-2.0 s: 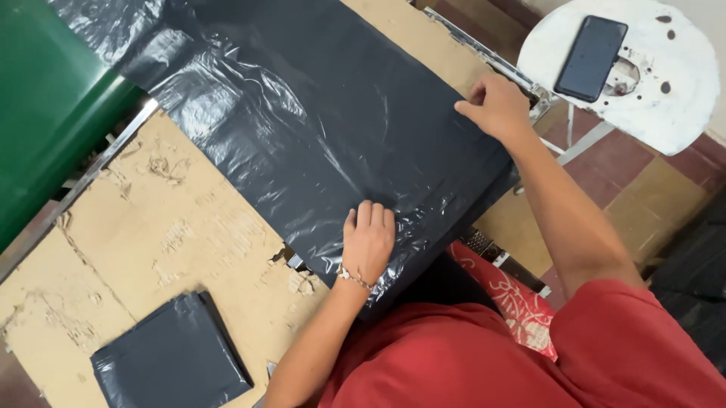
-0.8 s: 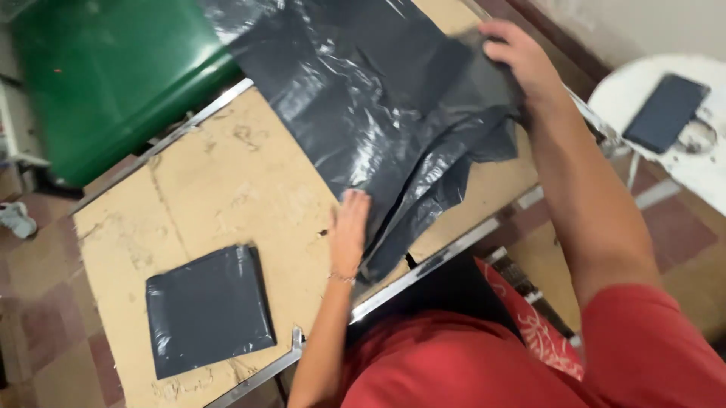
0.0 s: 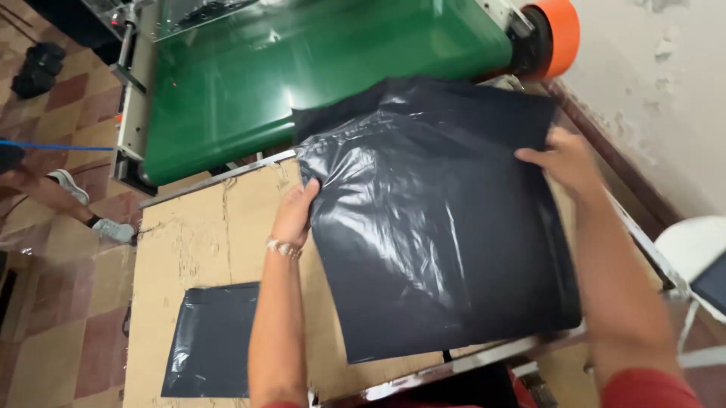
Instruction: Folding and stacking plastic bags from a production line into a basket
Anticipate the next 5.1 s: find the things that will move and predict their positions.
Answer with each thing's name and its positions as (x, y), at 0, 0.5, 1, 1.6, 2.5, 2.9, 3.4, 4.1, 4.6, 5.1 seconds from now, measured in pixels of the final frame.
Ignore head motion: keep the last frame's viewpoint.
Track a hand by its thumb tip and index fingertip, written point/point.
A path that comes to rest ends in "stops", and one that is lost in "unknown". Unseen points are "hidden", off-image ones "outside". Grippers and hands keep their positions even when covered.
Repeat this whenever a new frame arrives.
black plastic bag: (437, 221) (424, 218) (424, 214) (421, 222) (438, 263) (435, 273) (440, 276) (492, 275) (464, 285) (225, 337)
folded black plastic bag: (213, 342) (213, 342) (213, 342) (213, 342) (213, 342) (213, 342) (213, 342) (213, 342) (213, 342) (252, 325)
left hand: (323, 185)/(325, 183) (338, 219)/(325, 218) (351, 319)/(339, 303) (457, 229)/(440, 200) (328, 277)/(332, 266) (339, 339)/(351, 315) (371, 357)/(364, 351) (444, 231)/(434, 240) (360, 319)/(351, 315) (198, 318)/(180, 327)
right hand: (519, 156)/(529, 148) (484, 159)/(501, 157) (545, 287)/(554, 273) (465, 163)/(498, 139) (540, 259)/(529, 240) (544, 303)/(526, 287) (532, 330)/(520, 315) (539, 314)/(521, 307) (511, 298)/(499, 286) (275, 334)/(278, 325)

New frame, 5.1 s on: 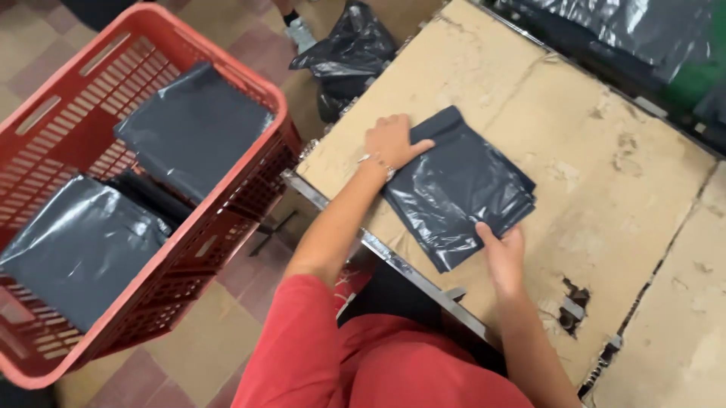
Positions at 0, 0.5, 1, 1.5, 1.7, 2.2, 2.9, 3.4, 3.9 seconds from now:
black plastic bag: (459, 187) (335, 173) (30, 270) (127, 205) stops
folded black plastic bag: (465, 195) (360, 172) hidden hidden hidden hidden hidden hidden hidden
black plastic bag: (618, 28) (618, 28) (618, 28) (618, 28) (552, 88) (587, 74) (569, 147) (505, 143) (515, 140)
left hand: (432, 142)/(405, 130) (287, 159)/(266, 138) (33, 190)/(22, 186) (244, 134)/(240, 122) (465, 177)/(472, 144) (516, 236)/(525, 193) (430, 280)/(440, 258) (463, 108)/(436, 79) (460, 122)/(444, 88)
right hand: (480, 224)/(482, 218) (424, 191)/(428, 165) (104, 269)/(98, 243) (596, 191)/(620, 187) (598, 170)/(621, 168) (563, 152)/(572, 158) (548, 244)/(539, 233) (564, 168)/(578, 177) (580, 184)/(586, 192)

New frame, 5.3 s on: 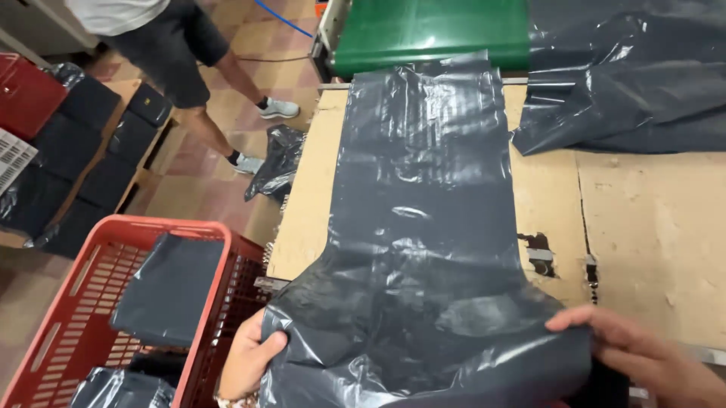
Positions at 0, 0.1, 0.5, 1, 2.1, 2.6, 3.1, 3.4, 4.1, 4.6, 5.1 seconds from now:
black plastic bag: (422, 244) (418, 234) (416, 156) (424, 167) (409, 209) (413, 208) (413, 237) (379, 248) (362, 228) stops
black plastic bag: (630, 85) (630, 85) (630, 85) (630, 85) (630, 85) (630, 85) (630, 85) (630, 85) (639, 62) (652, 85) (656, 101)
left hand: (284, 327)/(295, 315) (294, 278)/(305, 274) (342, 152)/(335, 158) (339, 220)/(330, 226) (321, 156)/(347, 164) (347, 264)/(348, 246) (352, 214)/(378, 236) (349, 228)/(338, 221) (597, 103)/(579, 101) (591, 242)/(608, 231) (661, 220)/(653, 228)
right hand: (584, 336)/(550, 327) (568, 283)/(545, 274) (494, 103)/(495, 113) (492, 121)/(495, 128) (483, 195)/(481, 197) (448, 267)/(437, 226) (445, 276)/(437, 280) (542, 235)/(533, 235) (708, 162)/(718, 160) (721, 149)/(710, 166) outside

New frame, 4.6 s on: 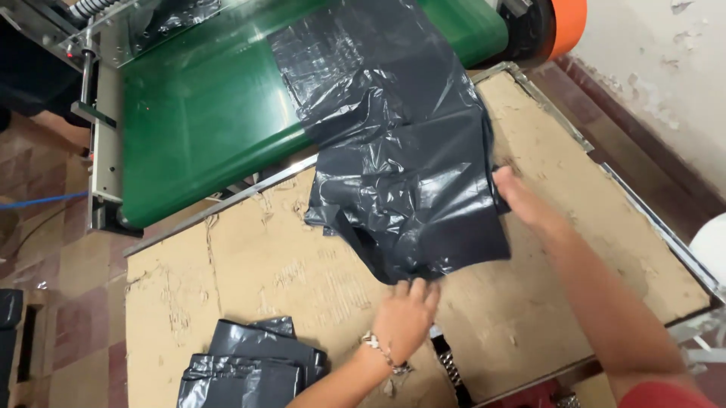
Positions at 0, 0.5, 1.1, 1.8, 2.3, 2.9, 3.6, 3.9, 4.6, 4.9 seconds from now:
black plastic bag: (397, 147) (398, 171) (443, 269) (440, 266) (435, 206) (480, 298) (429, 242) (431, 242) (451, 288) (459, 286)
left hand: (430, 310)/(439, 290) (474, 256)/(474, 261) (344, 345)/(335, 329) (341, 382)/(355, 373) (388, 385)/(406, 372) (337, 364)/(361, 333) (399, 234)/(384, 216) (435, 245)/(430, 225) (365, 372)/(350, 336) (365, 402)/(377, 393)
right hand: (479, 180)/(484, 190) (456, 160)/(445, 141) (557, 323)/(566, 276) (552, 332)/(542, 293) (596, 276)/(582, 243) (637, 216)/(639, 193) (453, 163)/(476, 146) (453, 156)/(464, 144) (576, 302)/(546, 269) (618, 306)/(578, 300)

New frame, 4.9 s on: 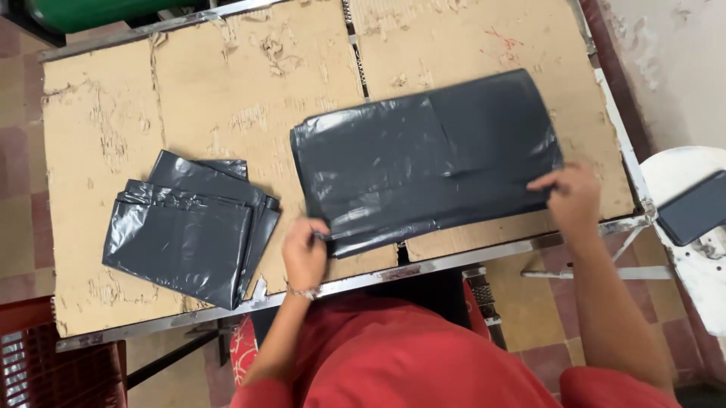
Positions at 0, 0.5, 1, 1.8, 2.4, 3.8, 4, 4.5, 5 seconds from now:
black plastic bag: (189, 230) (189, 230) (189, 230) (207, 225) (239, 253) outside hidden hidden hidden
black plastic bag: (425, 161) (438, 162) (499, 169) (418, 202) (183, 198) outside outside hidden hidden
black plastic bag: hidden hidden hidden hidden hidden hidden hidden (316, 59) outside
left hand: (313, 241)/(327, 233) (381, 266)/(379, 264) (435, 108)/(434, 127) (101, 227)/(85, 231) (143, 186)/(148, 184) outside outside outside (293, 95)/(278, 107)
right hand: (565, 193)/(533, 183) (428, 247)/(419, 202) (526, 231)/(506, 221) (455, 189)/(466, 175) (223, 208)/(248, 196) outside outside (292, 185)/(278, 177) (501, 18)/(507, 5)

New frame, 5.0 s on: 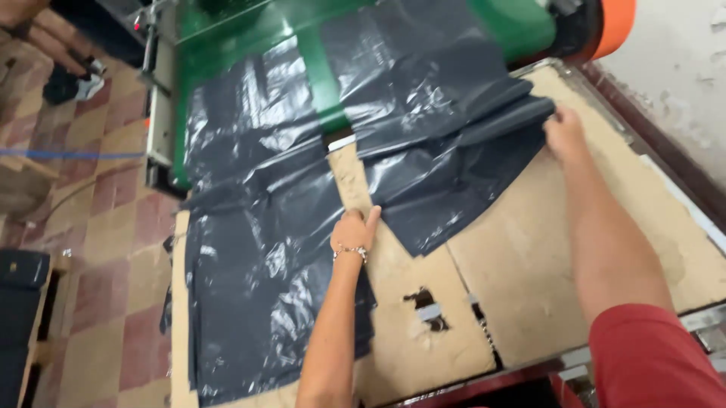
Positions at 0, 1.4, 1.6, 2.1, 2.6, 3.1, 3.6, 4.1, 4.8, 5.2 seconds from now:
black plastic bag: (437, 119) (487, 254) (481, 264) (597, 330) (496, 201) (476, 201) (490, 189) (486, 187) (489, 198) (492, 210)
left hand: (379, 212)/(363, 222) (393, 357)/(396, 330) (380, 374)/(400, 338) outside (383, 132)/(373, 137) (409, 172)/(381, 170) (389, 206)/(381, 223) (433, 303)/(414, 311) (410, 311)/(409, 323) (506, 241)/(489, 214)
right hand: (541, 125)/(544, 115) (609, 311)/(598, 276) (605, 311)/(589, 295) outside/(681, 247) (555, 109)/(553, 98) (530, 125)/(539, 123) (578, 138)/(569, 143) (634, 246)/(634, 238) (617, 246)/(620, 219) (543, 160)/(570, 128)

